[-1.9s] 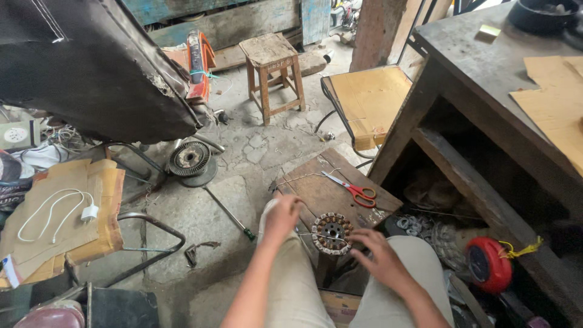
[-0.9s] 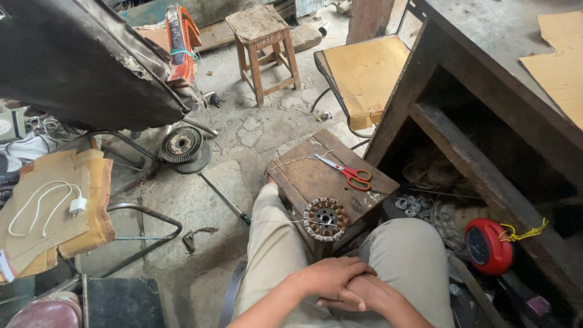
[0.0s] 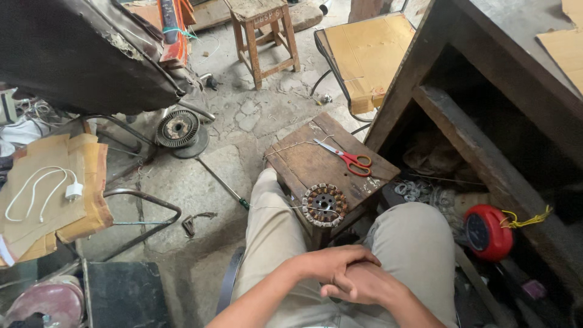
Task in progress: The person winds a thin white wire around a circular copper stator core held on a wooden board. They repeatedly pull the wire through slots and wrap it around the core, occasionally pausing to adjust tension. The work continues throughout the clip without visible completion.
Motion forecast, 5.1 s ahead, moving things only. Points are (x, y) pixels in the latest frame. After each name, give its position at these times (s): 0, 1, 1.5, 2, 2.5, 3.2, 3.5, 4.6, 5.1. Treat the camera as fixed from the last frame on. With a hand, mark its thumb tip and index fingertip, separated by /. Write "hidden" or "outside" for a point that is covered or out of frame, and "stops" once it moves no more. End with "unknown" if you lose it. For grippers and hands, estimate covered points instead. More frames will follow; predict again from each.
left hand: (355, 300)/(376, 263) (369, 306)/(388, 261) (371, 306)/(390, 261) (375, 310)/(389, 262) (372, 302)/(386, 261) (365, 295)/(388, 259) (365, 287)/(392, 259) (380, 287)/(367, 262) (369, 254)/(362, 265)
right hand: (327, 295)/(343, 288) (353, 314)/(334, 279) (354, 315)/(332, 271) (342, 304)/(340, 257) (343, 303)/(317, 255) (349, 278)/(337, 263) (351, 275)/(338, 261) (335, 300)/(325, 294) (323, 291)/(320, 281)

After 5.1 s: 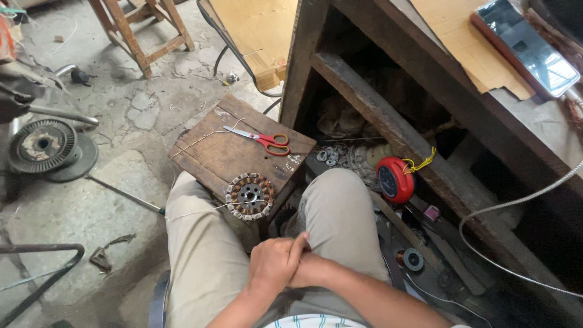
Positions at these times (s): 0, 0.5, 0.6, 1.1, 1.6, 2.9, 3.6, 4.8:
thin white wire: (214, 209) (214, 209) (214, 209) (214, 209) (210, 208) (209, 204) (259, 186) (234, 192)
left hand: (308, 241)/(305, 251) (311, 238)/(301, 260) (311, 238)/(300, 262) (285, 221)/(286, 220) (264, 217)/(263, 212) (269, 212)/(266, 204) (266, 208)/(268, 204) (227, 187)/(217, 159)
right hand: (278, 281)/(274, 272) (269, 288)/(262, 276) (268, 290)/(261, 280) (287, 259)/(281, 249) (282, 218)/(283, 213) (274, 206)/(274, 206) (296, 165)/(289, 193) (269, 196)/(271, 201)

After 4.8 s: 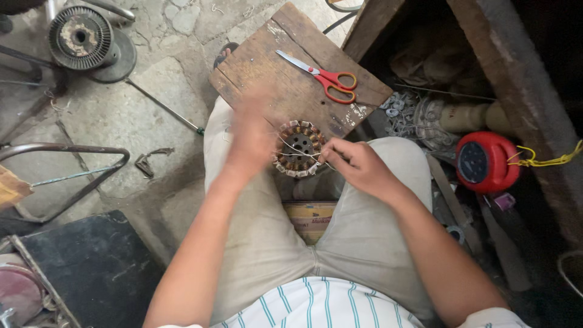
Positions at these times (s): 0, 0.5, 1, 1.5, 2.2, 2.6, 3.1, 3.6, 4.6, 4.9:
thin white wire: (293, 149) (266, 107) (273, 148) (300, 156) (262, 147) (260, 148) (256, 144) (259, 146) (247, 135) (281, 130)
left hand: (275, 130)/(269, 92) (169, 87)/(180, 94) (258, 110)/(260, 96) (297, 140)/(294, 113) (316, 149)/(311, 145) (323, 166)/(318, 159) (312, 151)/(308, 144) (324, 155)/(318, 146) (124, 81)/(113, 73) (213, 109)/(176, 97)
right hand: (326, 153)/(325, 159) (378, 125)/(374, 141) (351, 138)/(350, 139) (322, 166)/(327, 161) (327, 168)/(328, 158) (335, 143)/(334, 161) (325, 169)/(328, 160) (330, 149)/(328, 143) (423, 148)/(398, 148) (335, 152)/(330, 155)

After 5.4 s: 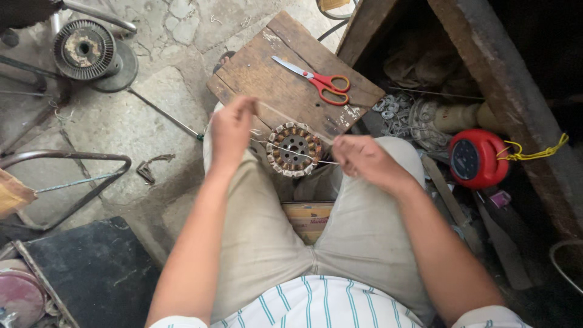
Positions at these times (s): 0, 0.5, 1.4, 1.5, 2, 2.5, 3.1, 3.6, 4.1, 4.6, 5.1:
thin white wire: (282, 148) (262, 141) (259, 139) (260, 139) (252, 136) (260, 138) (262, 138) (304, 149) (257, 127) (277, 134) (284, 111)
left hand: (250, 105)/(257, 100) (219, 99)/(213, 100) (315, 167)/(317, 162) (314, 164)/(317, 155) (305, 162)/(307, 149) (315, 166)/(316, 160) (315, 174)/(317, 155) (297, 122)/(298, 120) (125, 83)/(142, 72) (231, 105)/(193, 82) (232, 98)/(239, 92)
right hand: (339, 143)/(343, 165) (332, 150)/(335, 138) (327, 146)/(329, 140) (326, 148)/(328, 142) (320, 166)/(324, 161) (330, 157)/(329, 148) (326, 163)/(329, 158) (321, 171)/(326, 166) (333, 158)/(335, 169) (331, 148)/(326, 156) (355, 131)/(349, 149)

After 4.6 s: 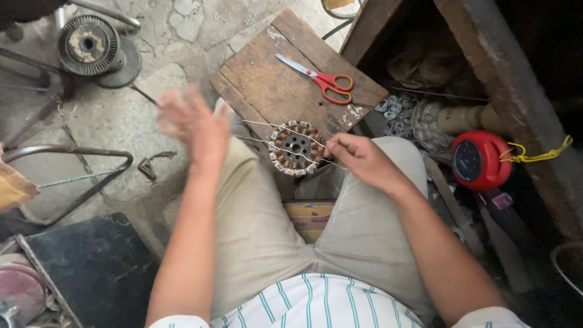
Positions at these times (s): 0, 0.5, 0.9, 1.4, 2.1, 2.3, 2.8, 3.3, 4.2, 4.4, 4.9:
thin white wire: (273, 132) (280, 108) (259, 140) (289, 153) (251, 139) (315, 141) (319, 138) (320, 146) (301, 147) (298, 151) (298, 152)
left hand: (227, 103)/(188, 80) (228, 96)/(235, 90) (172, 95)/(177, 96) (265, 129)/(272, 113) (308, 154)/(310, 146) (303, 140)/(305, 131) (319, 168)/(308, 152) (313, 167)/(306, 150) (309, 169)/(305, 157) (308, 168)/(304, 157) (306, 172)/(301, 161)
right hand: (328, 145)/(323, 153) (352, 128)/(346, 145) (327, 158)/(320, 149) (317, 167)/(320, 162) (315, 163)/(321, 155) (324, 154)/(327, 152) (336, 144)/(339, 145) (334, 157)/(341, 153) (330, 144)/(335, 146) (331, 156)/(336, 154) (332, 162)/(335, 154)

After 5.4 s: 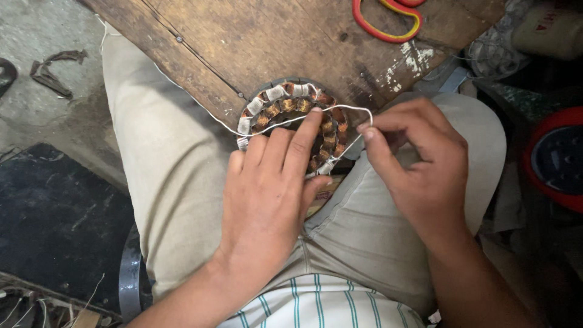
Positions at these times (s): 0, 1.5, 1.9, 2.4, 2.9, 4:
thin white wire: (305, 116) (303, 108) (310, 106) (306, 106) (304, 104) (272, 124)
left hand: (326, 186)/(314, 110) (332, 163)/(330, 145) (321, 161)/(323, 149) (324, 180)/(339, 160) (327, 174)/(336, 157) (332, 159)/(331, 139)
right hand: (367, 130)/(371, 128) (353, 140)/(360, 120) (348, 158)/(356, 148) (346, 160)/(352, 144) (347, 159)/(353, 144) (354, 167)/(364, 155)

